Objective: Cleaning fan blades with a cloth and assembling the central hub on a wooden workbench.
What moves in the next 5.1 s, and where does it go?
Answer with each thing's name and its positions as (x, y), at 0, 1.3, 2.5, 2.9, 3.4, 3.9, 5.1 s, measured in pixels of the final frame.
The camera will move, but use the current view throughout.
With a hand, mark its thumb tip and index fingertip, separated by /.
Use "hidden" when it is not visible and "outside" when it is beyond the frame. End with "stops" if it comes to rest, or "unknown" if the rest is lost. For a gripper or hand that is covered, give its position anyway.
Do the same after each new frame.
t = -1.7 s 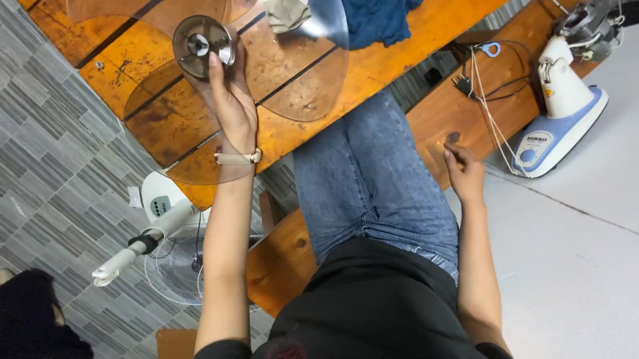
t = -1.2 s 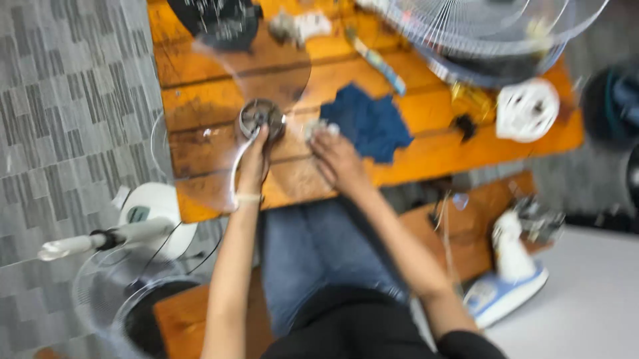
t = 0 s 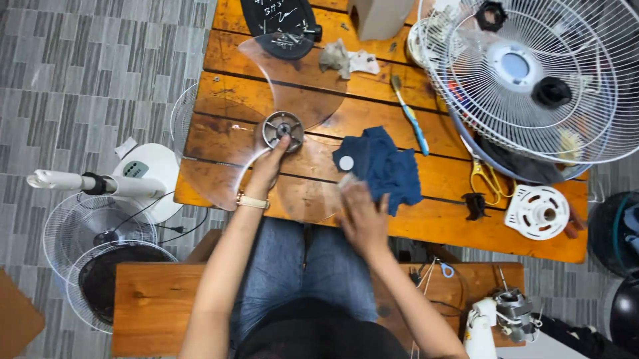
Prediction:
small grey wiping cloth: (348, 183) (307, 132) (356, 159) (303, 198) (322, 188) (282, 179) (356, 133)
left hand: (288, 135)/(263, 119) (282, 135)/(265, 119) stops
right hand: (336, 213)/(344, 189) (288, 171)/(296, 140) (338, 185)/(345, 163) (288, 231)/(298, 203) (304, 214)/(315, 190) (263, 208)/(273, 183) (334, 154)/(350, 133)

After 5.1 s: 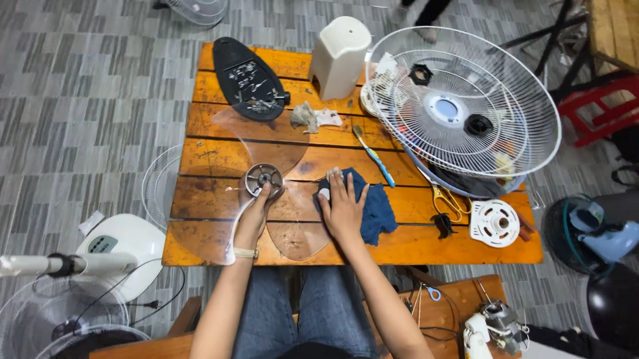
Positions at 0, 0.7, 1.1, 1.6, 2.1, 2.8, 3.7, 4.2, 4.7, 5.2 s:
transparent three-blade fan propeller: (264, 181) (264, 180) (262, 180) (261, 179) (261, 179) (260, 180) (261, 179) (263, 179) (262, 179) (268, 194)
small grey wiping cloth: (334, 176) (313, 248) (294, 233) (335, 189) (286, 211) (305, 172) (296, 236) (282, 229) (304, 263) (354, 264)
left hand: (270, 180)/(249, 170) (267, 185)/(250, 170) (265, 183)/(249, 170) (266, 179)/(246, 170) (263, 179)/(244, 171) (264, 179)/(244, 171) (264, 179)/(245, 170) (265, 179)/(245, 169) (266, 181)/(247, 170) (275, 220)/(249, 170)
right hand: (318, 196)/(329, 176) (293, 286)/(309, 253) (276, 269)/(285, 237) (312, 216)/(325, 191) (268, 246)/(277, 217) (291, 197)/(295, 174) (275, 273)/(287, 241) (268, 264)/(274, 237) (309, 274)/(299, 269) (361, 265)/(352, 259)

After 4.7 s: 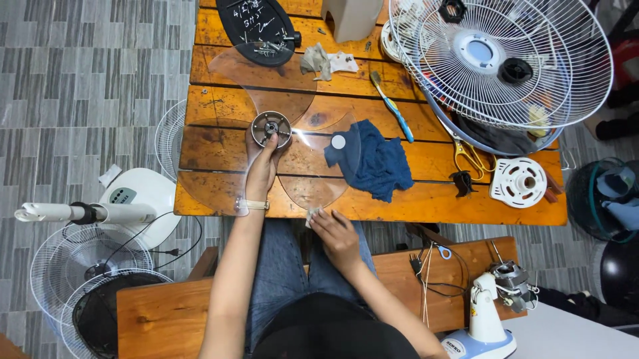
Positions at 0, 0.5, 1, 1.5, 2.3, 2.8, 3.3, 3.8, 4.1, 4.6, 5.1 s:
transparent three-blade fan propeller: (271, 130) (275, 141) (289, 189) (195, 136) (285, 149) (299, 149) (300, 148) (297, 150) (297, 152) (293, 152) (300, 160)
small grey wiping cloth: (313, 216) (364, 219) (362, 216) (360, 216) (358, 215) (357, 214) (358, 215) (356, 214) (355, 214) (378, 204) (297, 159)
left hand: (274, 131)/(255, 120) (282, 169)/(255, 115) (300, 238)/(268, 139) (230, 172)/(158, 93) (289, 165)/(304, 162) (303, 167)/(313, 167) (298, 164)/(314, 164) (317, 165)/(314, 128) (323, 167)/(310, 124) (307, 175)/(280, 132) (313, 186)/(291, 147)
right hand: (318, 226)/(308, 222) (371, 220)/(363, 213) (367, 217)/(362, 212) (365, 218)/(360, 212) (365, 218)/(358, 211) (364, 218)/(357, 212) (362, 217)/(357, 212) (357, 221)/(355, 210) (357, 222)/(355, 209) (382, 206)/(386, 203) (308, 158)/(304, 155)

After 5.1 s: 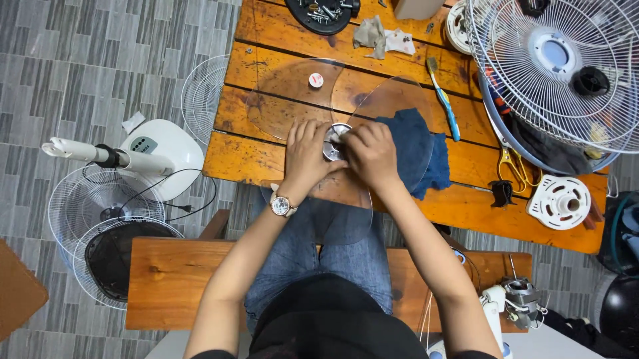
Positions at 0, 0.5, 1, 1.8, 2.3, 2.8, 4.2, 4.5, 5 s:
small grey wiping cloth: (336, 141) (335, 140) (342, 140) (334, 145) (331, 155) hidden (335, 145) (345, 150) (442, 212)
right hand: (348, 141)/(345, 138) (335, 165)/(329, 149) (352, 146)/(355, 142) (332, 151)/(337, 149) (328, 148)/(332, 145) (325, 153)/(336, 149) (340, 143)/(344, 140) (351, 163)/(355, 151) (449, 212)/(445, 210)

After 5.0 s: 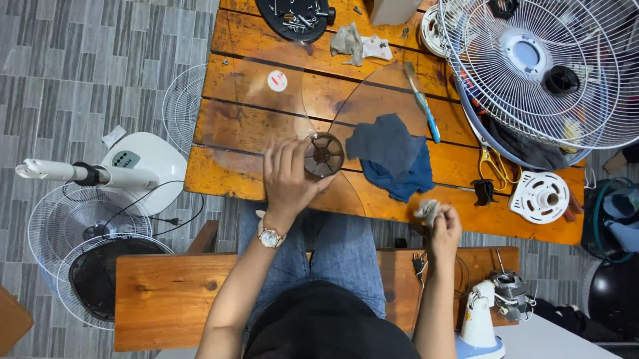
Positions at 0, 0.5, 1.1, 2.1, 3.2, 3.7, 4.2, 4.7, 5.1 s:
small grey wiping cloth: (428, 211) (405, 204) (406, 204) (375, 230) (378, 241) (380, 264) (386, 251) (397, 248) (416, 253)
left hand: (339, 173)/(308, 142) (341, 179)/(305, 148) (331, 187)/(308, 153) (376, 238)/(375, 226) (370, 241)/(362, 240) (373, 245)/(372, 240) (376, 247)/(375, 242) (378, 240)/(375, 238) (414, 254)/(411, 253)
right hand: (436, 211)/(431, 209) (408, 200)/(408, 198) (404, 200)/(403, 197) (378, 235)/(380, 229) (374, 239)/(372, 230) (375, 242)/(361, 243) (370, 251)/(374, 244) (380, 249)/(381, 238) (413, 249)/(406, 239)

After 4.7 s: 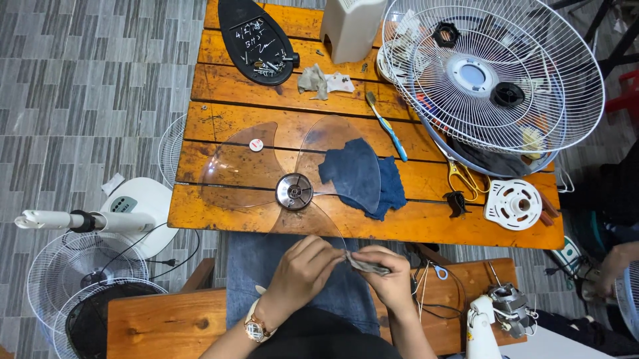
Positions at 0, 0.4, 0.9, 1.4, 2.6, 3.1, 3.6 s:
small grey wiping cloth: (365, 264) (384, 268) (433, 267) (400, 282) (339, 291) (343, 279) (344, 277)
left hand: (343, 257)/(341, 255) (379, 268)/(377, 267) (427, 270)/(432, 261) (392, 285)/(392, 283) (332, 271)/(327, 273) (338, 287)/(344, 267) (336, 288)/(334, 282)
right hand: (353, 268)/(353, 257) (382, 265)/(375, 255) (417, 266)/(416, 259) (392, 284)/(382, 275) (334, 305)/(342, 274) (346, 279)/(348, 273) (344, 285)/(338, 262)

